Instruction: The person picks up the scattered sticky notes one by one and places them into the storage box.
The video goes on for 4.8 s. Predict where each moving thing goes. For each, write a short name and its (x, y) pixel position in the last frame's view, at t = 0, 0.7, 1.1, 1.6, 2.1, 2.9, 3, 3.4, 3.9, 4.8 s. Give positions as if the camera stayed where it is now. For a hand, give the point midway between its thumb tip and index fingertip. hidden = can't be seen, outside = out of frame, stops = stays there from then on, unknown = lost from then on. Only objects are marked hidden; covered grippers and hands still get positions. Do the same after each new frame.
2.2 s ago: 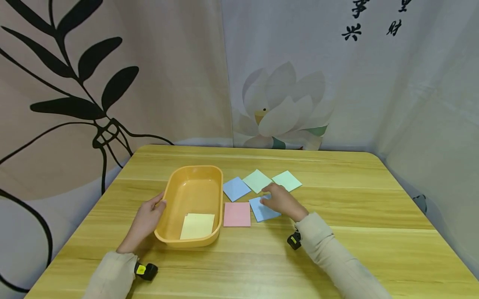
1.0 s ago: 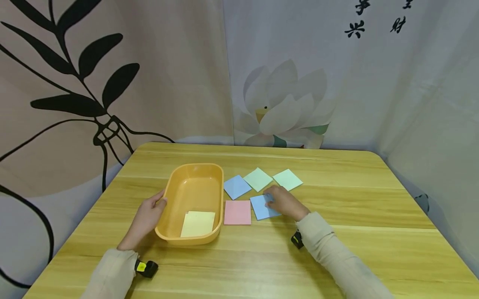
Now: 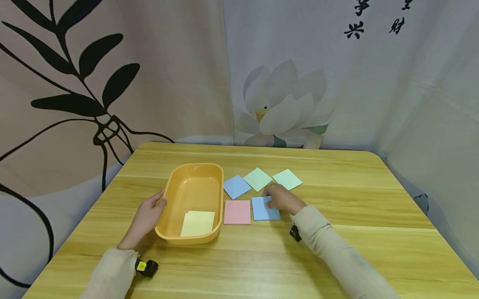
blue sticky note pad: (266, 208) (265, 208) (266, 208) (267, 209) (268, 208) (262, 196) (260, 194) (253, 184) (235, 178) (208, 179)
right hand: (260, 202) (260, 202) (262, 201) (265, 198) (267, 195) (261, 183) (259, 180) (253, 172) (236, 166) (209, 167)

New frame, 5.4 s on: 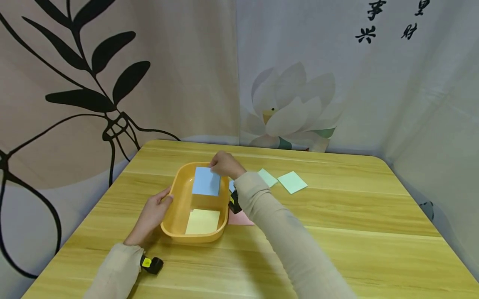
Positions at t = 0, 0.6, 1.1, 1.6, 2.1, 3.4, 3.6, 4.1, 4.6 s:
blue sticky note pad: (207, 181) (204, 187) (206, 190) (206, 191) (206, 195) stops
right hand: (206, 169) (205, 176) (204, 176) (209, 177) (204, 177) (203, 175) (208, 174) (221, 177) (230, 189)

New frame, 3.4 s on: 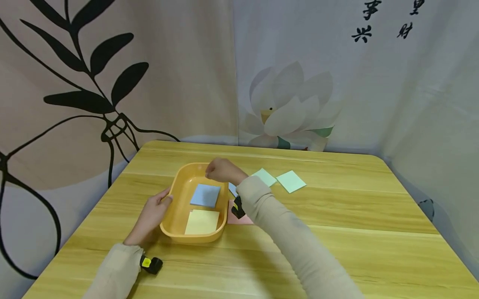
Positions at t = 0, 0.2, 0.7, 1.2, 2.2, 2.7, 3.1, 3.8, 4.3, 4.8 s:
pink sticky note pad: (239, 216) (239, 216) (239, 216) (239, 216) (239, 216) (239, 216) (245, 207) stops
right hand: (202, 175) (207, 174) (220, 177) (229, 188) (242, 204) stops

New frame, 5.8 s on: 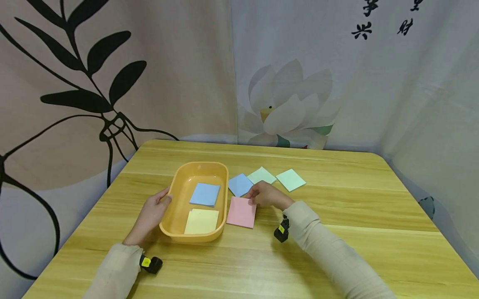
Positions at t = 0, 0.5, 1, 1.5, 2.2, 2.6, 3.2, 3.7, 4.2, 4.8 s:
pink sticky note pad: (242, 212) (244, 209) (246, 201) (242, 196) (240, 186) (230, 182) (218, 179) (210, 181) (204, 186) (202, 193)
right hand: (244, 201) (245, 199) (247, 190) (244, 184) (241, 174) (231, 171) (220, 169) (212, 170) (206, 176) (207, 178)

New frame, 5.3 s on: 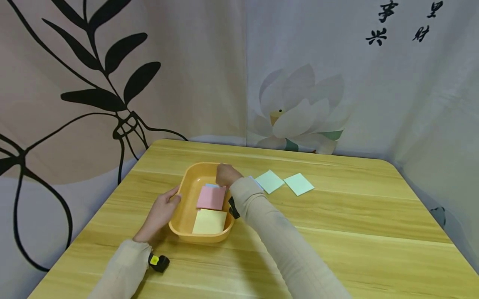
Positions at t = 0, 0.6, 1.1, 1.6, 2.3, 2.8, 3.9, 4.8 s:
right hand: (216, 178) (210, 184) (219, 179) (242, 178) (273, 177) (292, 180) (301, 191) (301, 189)

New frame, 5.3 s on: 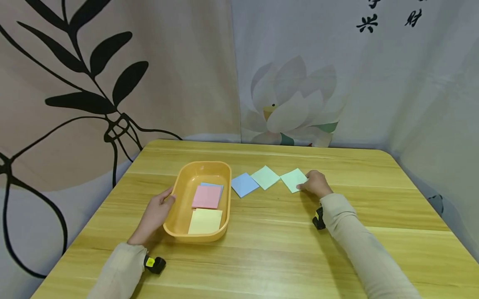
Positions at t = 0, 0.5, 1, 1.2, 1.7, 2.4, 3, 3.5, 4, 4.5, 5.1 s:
light green sticky note pad: (294, 180) (294, 180) (293, 180) (293, 180) (294, 180) (295, 181) (290, 176) (275, 169) (249, 166) (228, 171) (208, 182)
right hand: (296, 184) (297, 183) (296, 182) (297, 181) (299, 176) (302, 175) (298, 170) (283, 162) (257, 159) (236, 161) (214, 171)

